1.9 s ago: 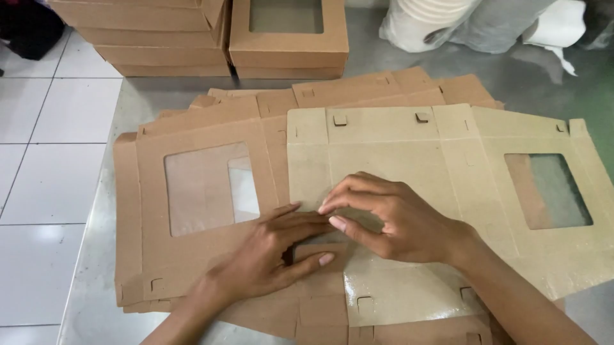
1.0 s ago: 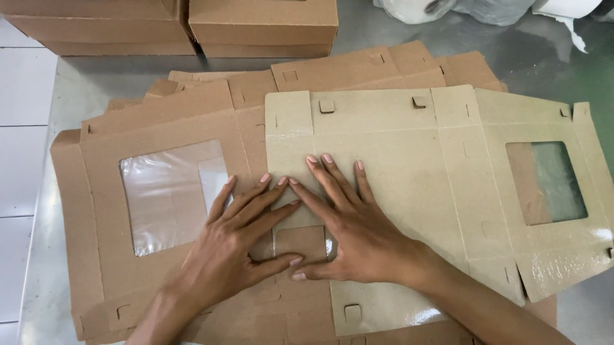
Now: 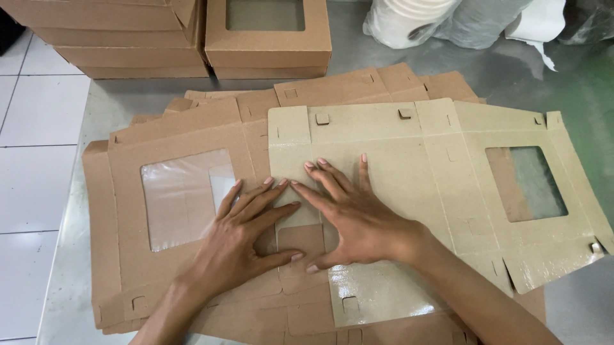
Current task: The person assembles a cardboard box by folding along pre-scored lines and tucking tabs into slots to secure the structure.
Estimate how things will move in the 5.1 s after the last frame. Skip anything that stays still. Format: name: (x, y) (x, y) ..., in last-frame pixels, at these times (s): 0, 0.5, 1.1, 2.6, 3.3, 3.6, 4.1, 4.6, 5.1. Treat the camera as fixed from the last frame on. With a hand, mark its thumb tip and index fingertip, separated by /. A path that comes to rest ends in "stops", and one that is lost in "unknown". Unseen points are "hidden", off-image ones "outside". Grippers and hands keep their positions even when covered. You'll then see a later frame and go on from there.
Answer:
flat cardboard box blank with window: (430, 201) (431, 205) (450, 216) (432, 207) (433, 215) (443, 211) stops
left hand: (300, 257)/(296, 204) (299, 255)/(297, 203) (291, 259)/(279, 134) (323, 239)/(304, 186) (324, 235)/(305, 196) (326, 234)/(306, 186) stops
right hand: (306, 274)/(290, 179) (285, 278)/(289, 179) (310, 288)/(295, 194) (318, 192)/(301, 159) (273, 175)/(254, 157) (310, 171)/(290, 160) (287, 172)/(269, 152) (322, 167)/(303, 159) (297, 173)/(279, 155)

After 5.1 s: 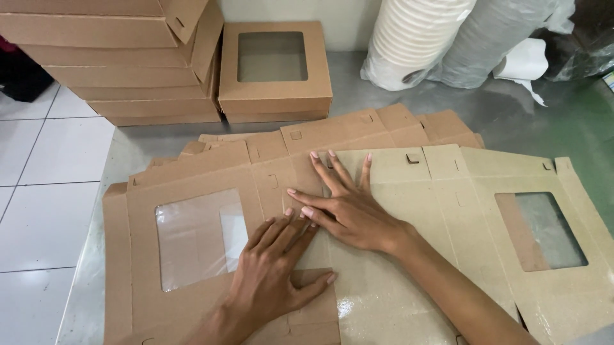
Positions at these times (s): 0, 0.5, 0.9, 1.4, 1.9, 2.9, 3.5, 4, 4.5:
flat cardboard box blank with window: (445, 244) (446, 242) (450, 256) (461, 273) (451, 263) (456, 254) (449, 253) stops
left hand: (335, 273)/(315, 226) (335, 273)/(316, 223) (300, 234)/(299, 203) (291, 178)/(283, 182) (286, 175)/(273, 179) (335, 226)/(340, 189) (336, 256)/(336, 199) (344, 308)/(341, 199) (335, 300)/(342, 200)
right hand: (305, 210)/(287, 193) (317, 211)/(301, 196) (333, 245)/(327, 207) outside outside (358, 267)/(360, 245) outside/(326, 326) (346, 299)/(343, 227) (362, 318)/(354, 217)

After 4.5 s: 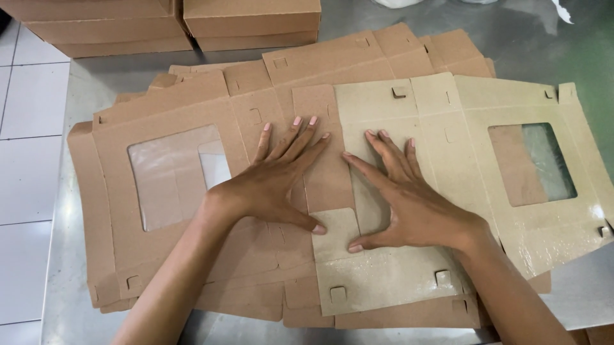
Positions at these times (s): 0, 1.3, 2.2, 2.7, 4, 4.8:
flat cardboard box blank with window: (441, 184) (444, 188) (445, 187) (444, 183) (446, 188) (443, 170)
left hand: (323, 237)/(330, 134) (322, 237)/(329, 133) (323, 237)/(330, 134) (330, 236)/(329, 136) (320, 238)/(301, 90) (334, 252)/(331, 165)
right hand: (350, 252)/(343, 152) (326, 259)/(333, 158) (337, 254)/(348, 153) (331, 255)/(331, 172) (335, 121)/(330, 105) (333, 126)/(329, 91)

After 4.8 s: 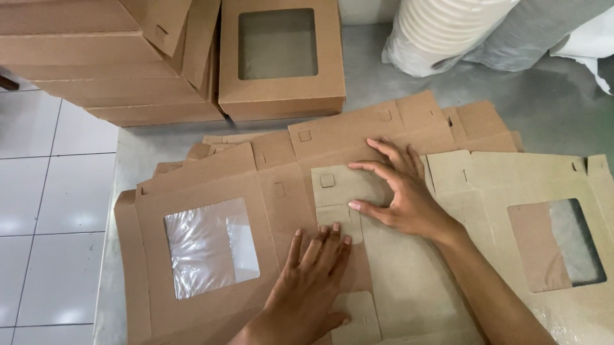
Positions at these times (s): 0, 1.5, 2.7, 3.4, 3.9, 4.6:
flat cardboard box blank with window: (460, 264) (455, 272) (457, 275) (455, 289) (464, 313) (452, 326)
left hand: (348, 322)/(349, 241) (370, 307)/(353, 234) (364, 319)/(351, 243) (366, 311)/(351, 242) (318, 206)/(310, 189) (297, 266)/(301, 209)
right hand: (352, 207)/(349, 170) (350, 211)/(345, 164) (333, 209)/(344, 152) (353, 217)/(363, 176) outside/(369, 332) outside

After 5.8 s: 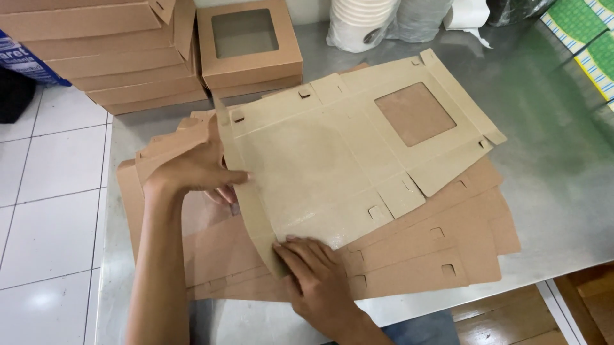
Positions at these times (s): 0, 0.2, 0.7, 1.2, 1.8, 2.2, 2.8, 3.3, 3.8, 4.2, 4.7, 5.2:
flat cardboard box blank with window: (350, 153) (355, 158) (323, 167) (373, 160) (371, 184) (371, 177) (373, 168) (374, 170) stops
left hand: (254, 178)/(226, 123) (246, 178)/(229, 109) (193, 124)/(173, 57) (304, 121)/(317, 104) (334, 193)/(326, 149) (315, 175)/(317, 149) (299, 151)/(283, 116) (320, 202)/(293, 120) (341, 251)/(331, 153) (354, 200)/(331, 138) (387, 255)/(352, 184) (373, 282)/(388, 247)
right hand: (288, 269)/(276, 245) (283, 271)/(270, 248) (346, 192)/(336, 171) (346, 249)/(338, 235) (478, 190)/(486, 164) (333, 155)/(336, 129) (338, 158)/(336, 130) (340, 158)/(338, 129) (339, 158)/(338, 131) (340, 157)/(339, 127) stops

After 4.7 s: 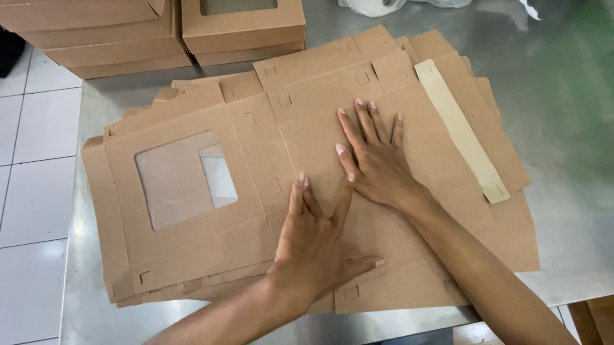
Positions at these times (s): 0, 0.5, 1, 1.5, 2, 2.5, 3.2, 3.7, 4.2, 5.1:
flat cardboard box blank with window: (379, 165) (380, 168) (381, 167) (380, 168) (380, 165) (382, 167) (377, 166) (388, 174) (389, 179) (407, 168)
left hand: (383, 264)/(350, 179) (363, 294)/(385, 254) (312, 170)/(281, 136) (337, 214)/(304, 194) (378, 287)/(339, 247) (352, 238)/(315, 183) (331, 176)/(297, 148) (368, 261)/(335, 225) (325, 162)/(315, 135) (323, 150)/(313, 130)
right hand: (340, 150)/(341, 110) (341, 147)/(341, 109) (339, 149)/(339, 115) (339, 149)/(339, 115) (340, 147)/(341, 110) (341, 147)/(342, 108) (341, 146)/(344, 111) (356, 142)/(357, 108) (452, 127)/(458, 118) (524, 65)/(461, 83)

